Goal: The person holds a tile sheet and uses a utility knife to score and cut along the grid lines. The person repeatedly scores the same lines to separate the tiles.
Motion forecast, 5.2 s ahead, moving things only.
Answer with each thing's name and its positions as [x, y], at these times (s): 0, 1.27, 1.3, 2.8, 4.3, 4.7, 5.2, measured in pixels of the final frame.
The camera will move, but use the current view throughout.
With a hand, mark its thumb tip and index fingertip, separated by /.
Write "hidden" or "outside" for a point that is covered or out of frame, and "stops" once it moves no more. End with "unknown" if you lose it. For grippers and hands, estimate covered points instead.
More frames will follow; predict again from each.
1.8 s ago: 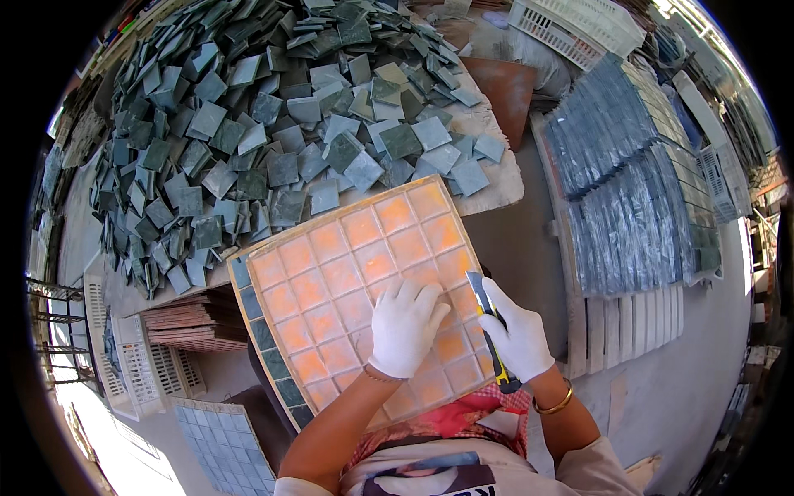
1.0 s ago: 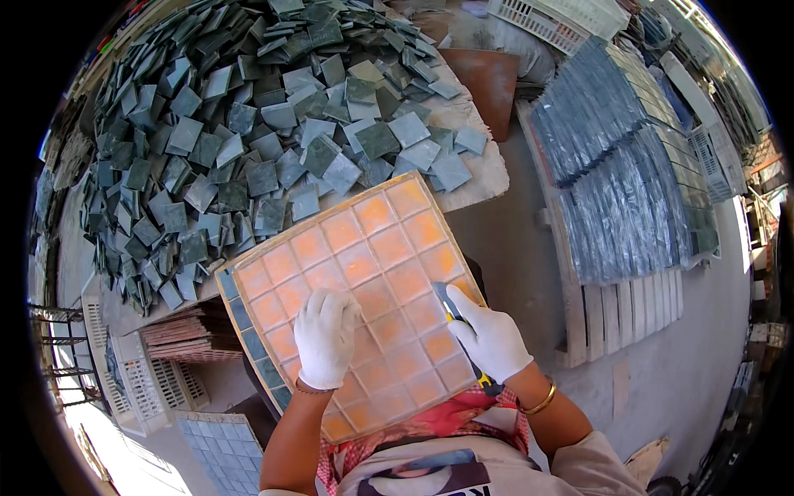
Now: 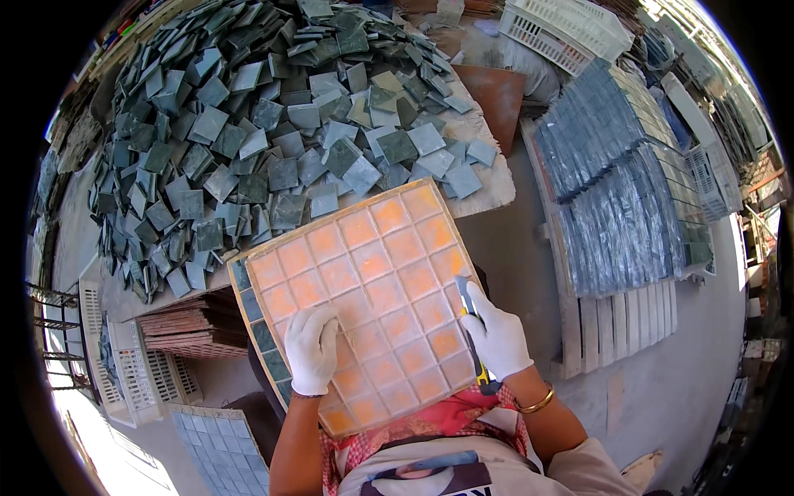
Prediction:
yellow and black utility knife: [476, 335] [465, 342] [464, 342] [471, 300] [453, 312] [471, 294] [468, 298]
left hand: [332, 322]/[333, 316] [335, 321]/[335, 314] [335, 322]/[334, 315] [277, 308]/[276, 306] [284, 308]/[284, 305] stops
right hand: [461, 321]/[466, 284] [455, 321]/[460, 287] [455, 323]/[459, 290] [457, 280]/[464, 247] [443, 290]/[446, 257] [458, 272]/[462, 242] [455, 276]/[459, 246]

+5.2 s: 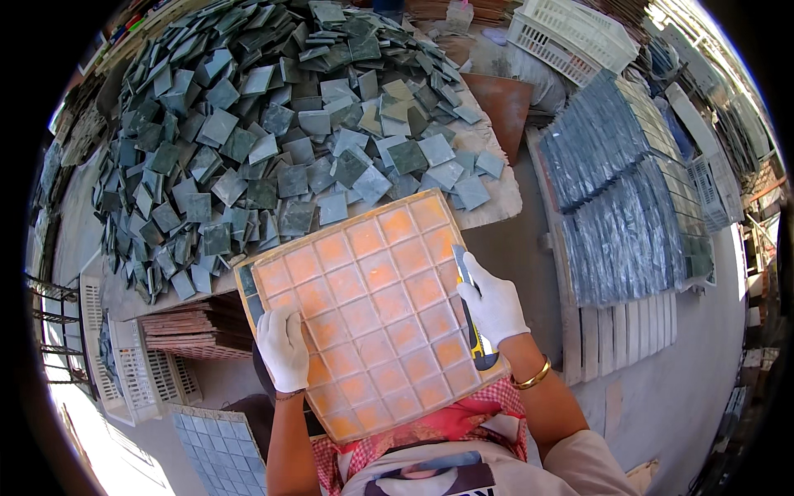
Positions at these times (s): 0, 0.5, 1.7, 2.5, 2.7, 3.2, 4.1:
yellow and black utility knife: [471, 308] [458, 318] [443, 323] [470, 271] [468, 272] [463, 278] [460, 216]
right hand: [459, 286]/[463, 256] [444, 297]/[447, 265] [425, 303]/[427, 270] [454, 248]/[460, 219] [454, 247]/[458, 218] [446, 253]/[450, 226] [441, 219]/[423, 198]

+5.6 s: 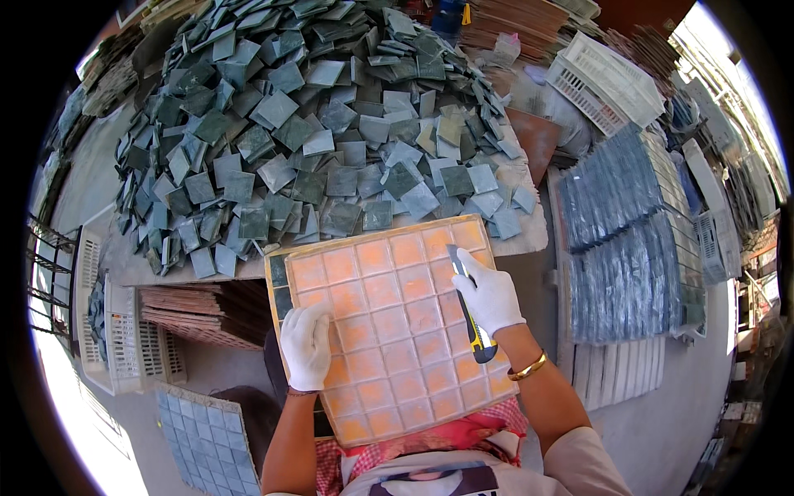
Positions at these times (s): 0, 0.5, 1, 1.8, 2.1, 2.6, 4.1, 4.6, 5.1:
yellow and black utility knife: [470, 304] [474, 305] [468, 306] [447, 312] [442, 315] [434, 315] [445, 344] [423, 357] [479, 344]
right hand: [454, 279]/[458, 252] [458, 281]/[466, 253] [456, 278]/[465, 252] [435, 286]/[441, 257] [425, 289]/[433, 263] [421, 289]/[429, 262] [427, 324]/[435, 294] [416, 333]/[423, 302] [467, 326]/[473, 290]

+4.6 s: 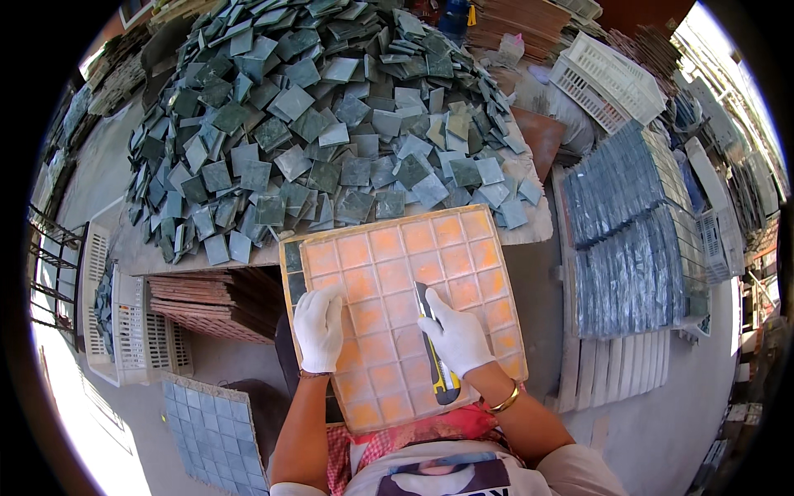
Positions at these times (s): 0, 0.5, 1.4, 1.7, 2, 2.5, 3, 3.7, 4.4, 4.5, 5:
yellow and black utility knife: [434, 342] [489, 329] [478, 381] [469, 387] [465, 391] [453, 396] [473, 382] [504, 376] [508, 365] [508, 366] [504, 370]
left hand: [338, 297]/[339, 292] [341, 299]/[339, 292] [361, 383]/[354, 362] [362, 380]/[355, 360] [357, 381]/[351, 362] [354, 380]/[348, 359] stops
right hand: [427, 318]/[434, 288] [478, 310]/[483, 276] [463, 367]/[470, 333] [452, 372]/[460, 338] [452, 375]/[457, 342] [435, 383]/[434, 353] [451, 367]/[457, 335] [487, 357]/[493, 328] [496, 350]/[496, 323] stops

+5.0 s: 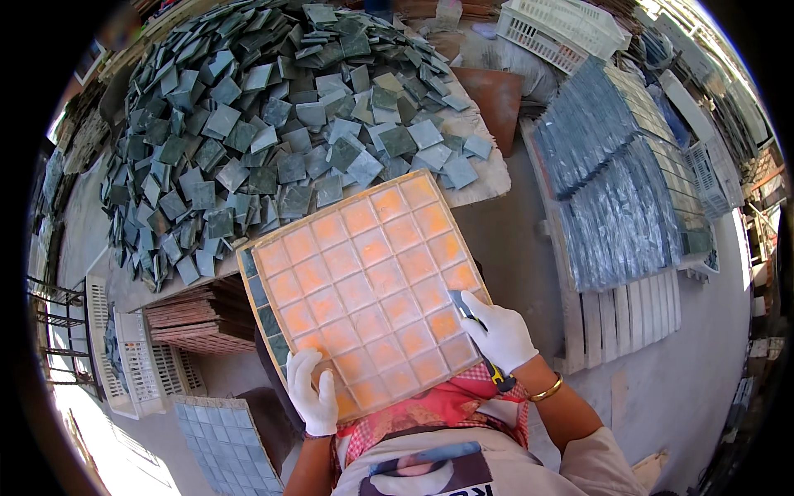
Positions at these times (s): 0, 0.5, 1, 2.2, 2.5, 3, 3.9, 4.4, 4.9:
yellow and black utility knife: [481, 341] [476, 346] [480, 342] [476, 346] [472, 348] [467, 354] [459, 357] [460, 360] [515, 336]
left hand: [324, 373]/[318, 356] [327, 372]/[320, 356] [327, 374]/[321, 358] [327, 372]/[322, 357] [325, 374]/[321, 358] [328, 373]/[322, 357] [324, 374]/[320, 357] [324, 372]/[320, 356] [441, 321]/[439, 311]
right hand: [464, 323]/[462, 294] [462, 326]/[464, 296] [465, 327]/[464, 295] [460, 329]/[462, 297] [461, 331]/[463, 300] [451, 339]/[453, 307] [444, 338]/[443, 307] [445, 345]/[440, 318] [505, 321]/[516, 285]

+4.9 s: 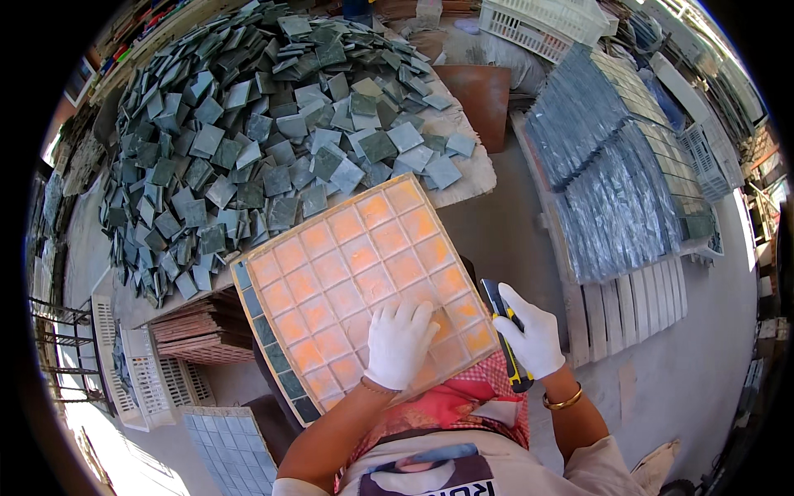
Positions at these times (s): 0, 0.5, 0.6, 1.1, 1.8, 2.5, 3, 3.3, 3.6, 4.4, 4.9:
yellow and black utility knife: [506, 336] [500, 336] [494, 339] [481, 344] [478, 339] [488, 343] [484, 344] [468, 352] [477, 339] [489, 339] [503, 348]
left hand: [430, 325]/[427, 315] [431, 317]/[433, 312] [425, 313]/[426, 311] [387, 343]/[394, 333] [389, 336]/[396, 325] [415, 330]/[409, 324] [437, 312]/[432, 312] [394, 348]/[393, 341] [394, 357]/[392, 338] [389, 351]/[387, 339] [436, 324]/[442, 315]
right hand: [495, 322]/[504, 284] [484, 322]/[487, 287] [478, 327]/[479, 293] [467, 327]/[471, 296] [464, 320]/[469, 291] [474, 326]/[483, 293] [473, 327]/[478, 293] [451, 340]/[449, 310] [461, 334]/[455, 303] [474, 329]/[467, 298] [489, 339]/[487, 305]

